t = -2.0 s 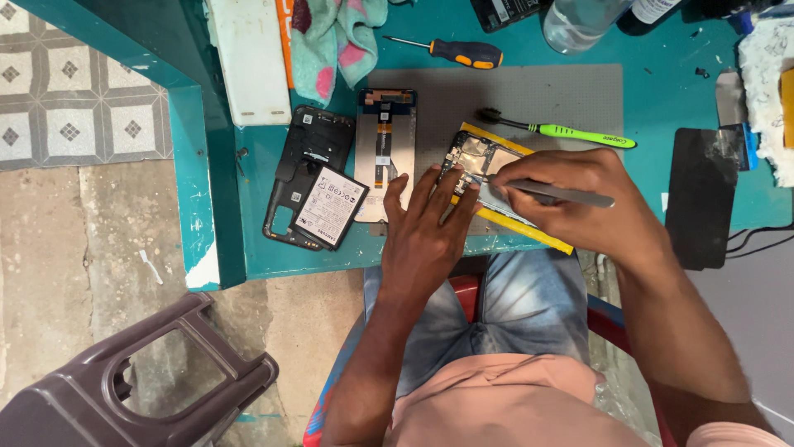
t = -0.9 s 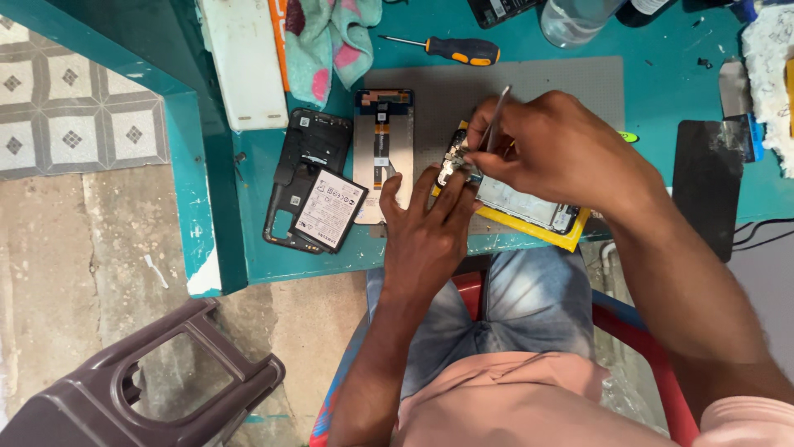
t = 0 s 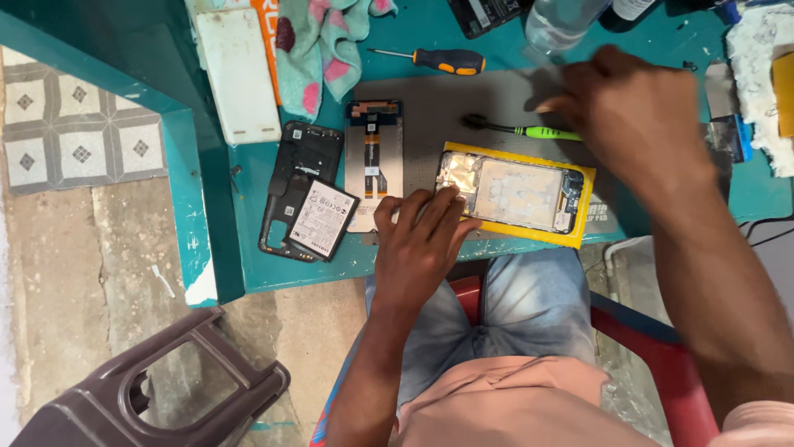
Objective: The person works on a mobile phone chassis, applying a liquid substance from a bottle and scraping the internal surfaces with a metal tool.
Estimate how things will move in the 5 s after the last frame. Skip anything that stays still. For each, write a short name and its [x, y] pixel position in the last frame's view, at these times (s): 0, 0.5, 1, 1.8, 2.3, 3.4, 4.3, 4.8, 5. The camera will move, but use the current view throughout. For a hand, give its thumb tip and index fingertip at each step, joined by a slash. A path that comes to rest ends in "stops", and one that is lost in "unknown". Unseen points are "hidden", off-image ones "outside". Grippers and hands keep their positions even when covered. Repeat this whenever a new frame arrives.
metal tweezers: [591, 112] [534, 82] stops
green and black toothbrush: [543, 133] [543, 133] [543, 133] [541, 130] [608, 120] [549, 101] [513, 120] [536, 110] [534, 111]
flat black phone-shaped sheet: [717, 168] [690, 181] hidden hidden hidden hidden hidden hidden hidden
left hand: [476, 225]/[458, 202] [479, 231]/[453, 189] [475, 228]/[451, 190] [481, 232]/[444, 171] [487, 233]/[441, 171] [483, 234]/[472, 198] stops
right hand: [544, 106]/[575, 80] [643, 243]/[672, 185] unknown

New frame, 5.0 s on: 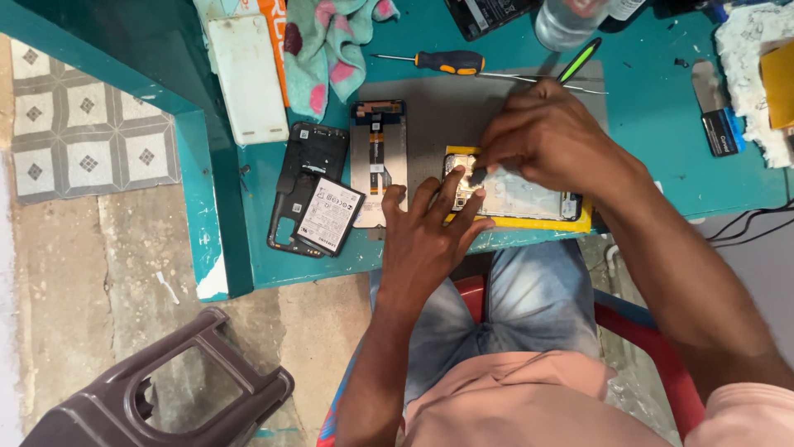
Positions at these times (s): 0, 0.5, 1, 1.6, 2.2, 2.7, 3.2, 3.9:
green and black toothbrush: [537, 109] [556, 110] [667, 104] [671, 105] stops
dark bottle with white label: [625, 10] [625, 10] [625, 10] [636, 4] [576, 111] [567, 126] [563, 128] [560, 128]
right hand: [506, 155]/[486, 158] [522, 156]/[498, 151] [661, 104]/[654, 80] [626, 30]/outside [576, 138]/[594, 82] [566, 149]/[539, 134] [559, 157]/[537, 140] [556, 155]/[532, 138]

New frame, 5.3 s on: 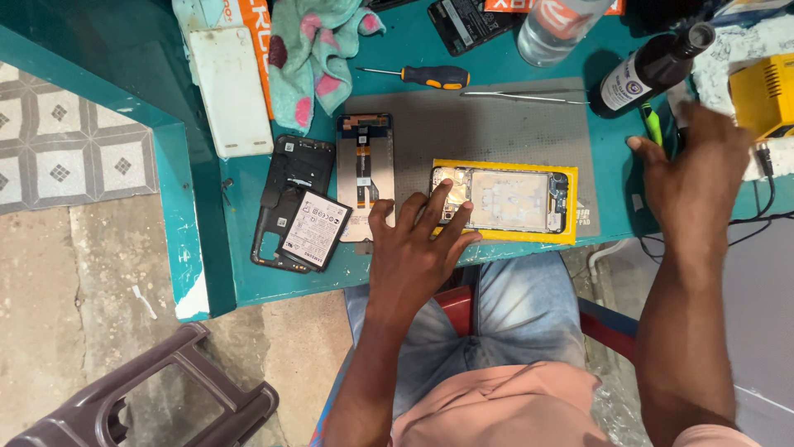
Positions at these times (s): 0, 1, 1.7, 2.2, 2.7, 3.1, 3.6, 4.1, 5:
green and black toothbrush: [654, 129] [561, 184] [556, 182] [556, 182] [557, 176] [546, 188] [544, 173] [543, 172] [570, 206]
open phone chassis: hidden [502, 201] [502, 202] [502, 201] [501, 203] [501, 201] [500, 200] [500, 203] [486, 214]
flat yellow pad: [504, 202] [504, 202] [504, 202] [504, 202] [504, 202] [504, 202] [504, 202] [504, 202] [485, 223]
right hand: [638, 144]/[683, 107] [521, 200]/[504, 175] [520, 200]/[489, 178] [520, 196]/[489, 177] [520, 191]/[496, 174] [517, 197]/[487, 176] [509, 190]/[481, 176] [511, 192]/[482, 179] [532, 187]/[523, 175]

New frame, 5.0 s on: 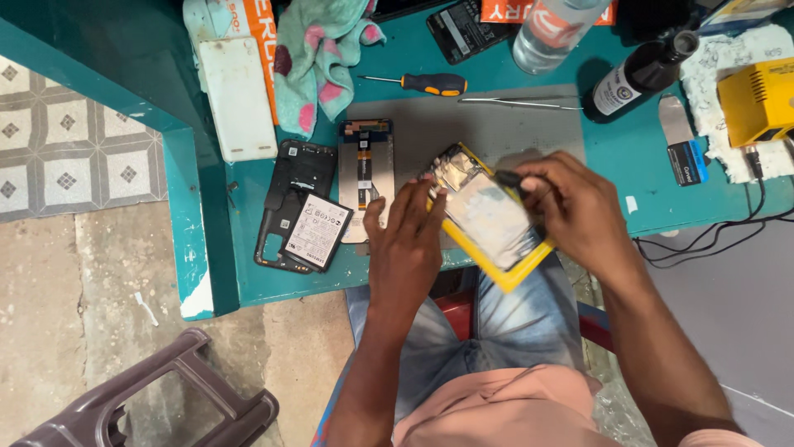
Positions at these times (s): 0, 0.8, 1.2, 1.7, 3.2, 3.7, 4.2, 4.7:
green and black toothbrush: [564, 196] [565, 195] [547, 188] [561, 188] [557, 185] [547, 189] [555, 195] [559, 177]
open phone chassis: [485, 209] [471, 221] stops
flat yellow pad: [485, 217] [462, 229] stops
left hand: [431, 221]/[440, 194] [452, 226]/[459, 195] [453, 222]/[459, 195] [451, 222]/[458, 192] [448, 224]/[459, 183] stops
right hand: [528, 181]/[520, 170] [505, 189]/[503, 175] [492, 187]/[484, 178] [501, 190]/[492, 182] [500, 187]/[488, 180] [493, 192]/[484, 186] [500, 193]/[494, 177] [503, 184]/[488, 178]

